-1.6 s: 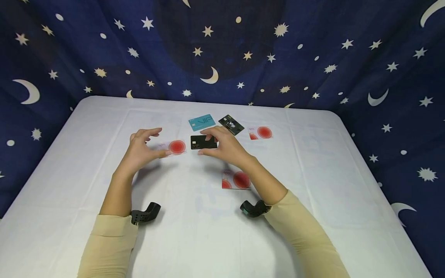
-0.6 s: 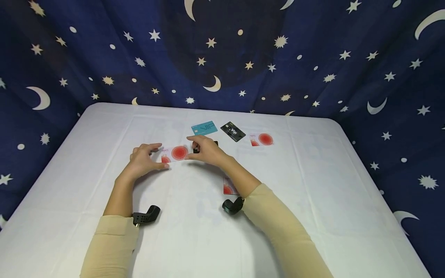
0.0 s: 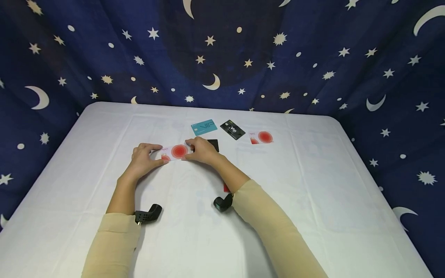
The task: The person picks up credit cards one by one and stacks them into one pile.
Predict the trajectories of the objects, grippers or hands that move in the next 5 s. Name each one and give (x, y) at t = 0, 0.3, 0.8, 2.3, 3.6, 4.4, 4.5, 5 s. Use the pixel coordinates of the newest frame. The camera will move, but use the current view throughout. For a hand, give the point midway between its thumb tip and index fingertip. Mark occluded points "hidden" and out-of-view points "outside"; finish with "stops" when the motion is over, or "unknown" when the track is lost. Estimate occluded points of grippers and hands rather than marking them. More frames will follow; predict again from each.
white card with red circles: (175, 153) (174, 153) (174, 151) (181, 153) (195, 150) (208, 154) (211, 156) (222, 164)
left hand: (169, 154) (169, 154) (169, 154) (178, 155) (191, 152) (202, 156) (205, 157) (217, 166)
right hand: (190, 150) (190, 150) (191, 150) (197, 154) (212, 153) (226, 158) (229, 159) (239, 167)

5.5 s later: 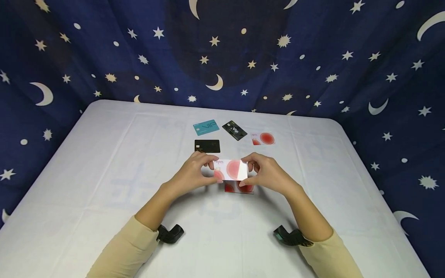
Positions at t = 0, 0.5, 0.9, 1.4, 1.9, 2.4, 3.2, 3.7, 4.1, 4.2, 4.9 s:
white card with red circles: (231, 170) (235, 176) (237, 179) (239, 182) stops
left hand: (226, 171) (230, 178) (233, 181) (236, 185) (236, 185) (236, 185) (236, 185) (235, 179) (232, 173) (231, 172) (221, 154)
right hand: (248, 174) (251, 181) (253, 184) (255, 188) (256, 189) (257, 189) (256, 188) (258, 185) (254, 174) (253, 173) (243, 156)

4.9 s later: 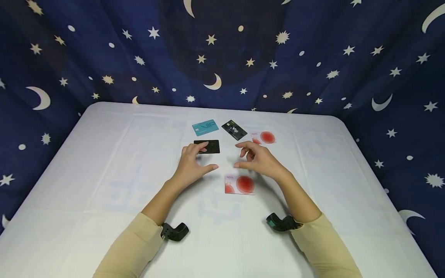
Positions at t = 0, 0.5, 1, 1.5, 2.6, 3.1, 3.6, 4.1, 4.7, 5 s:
plain black VIP card: (207, 147) (207, 147) (207, 147) (206, 147) (208, 146) (207, 146) (211, 150) (215, 154) (220, 159) (224, 162)
left hand: (220, 155) (210, 147) (204, 146) (206, 146) (206, 145) (206, 146) (211, 151) (214, 155) (219, 160) (222, 163)
right hand: (242, 157) (232, 148) (226, 146) (224, 146) (224, 146) (222, 147) (226, 150) (230, 155) (237, 161) (241, 164)

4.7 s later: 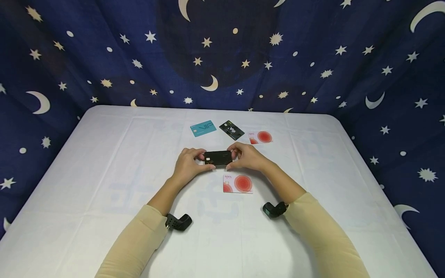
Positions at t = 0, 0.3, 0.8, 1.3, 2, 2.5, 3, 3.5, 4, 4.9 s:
plain black VIP card: (218, 158) (222, 162) (227, 166) (234, 173) (237, 182) stops
left hand: (217, 159) (220, 162) (226, 169) (232, 176) (235, 184) (234, 185) (234, 185) (234, 182) (233, 175) (240, 155)
right hand: (234, 160) (239, 163) (245, 169) (251, 175) (254, 186) (254, 187) (254, 187) (254, 184) (253, 176) (264, 156)

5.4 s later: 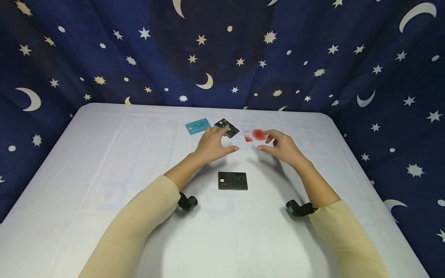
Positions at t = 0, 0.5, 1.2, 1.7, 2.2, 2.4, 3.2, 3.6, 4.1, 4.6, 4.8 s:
left hand: (241, 137) (248, 138) (256, 143) (257, 144) (254, 144) (254, 142) (249, 139) stops

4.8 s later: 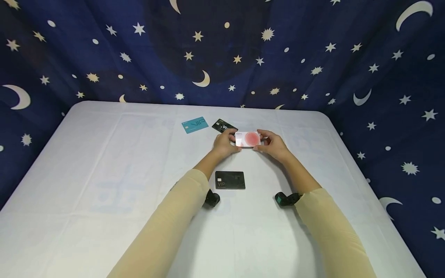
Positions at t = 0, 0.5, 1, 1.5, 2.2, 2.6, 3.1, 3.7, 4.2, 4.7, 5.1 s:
white card with red circles: (248, 139) (245, 141) (240, 146) (237, 150) (232, 158) (232, 163) (232, 171) (230, 177) stops
left hand: (246, 139) (244, 140) (239, 146) (236, 150) (229, 159) (228, 165) (228, 174) (227, 180) stops
right hand: (264, 139) (261, 143) (257, 148) (254, 153) (250, 160) (249, 166) (249, 175) (248, 181) stops

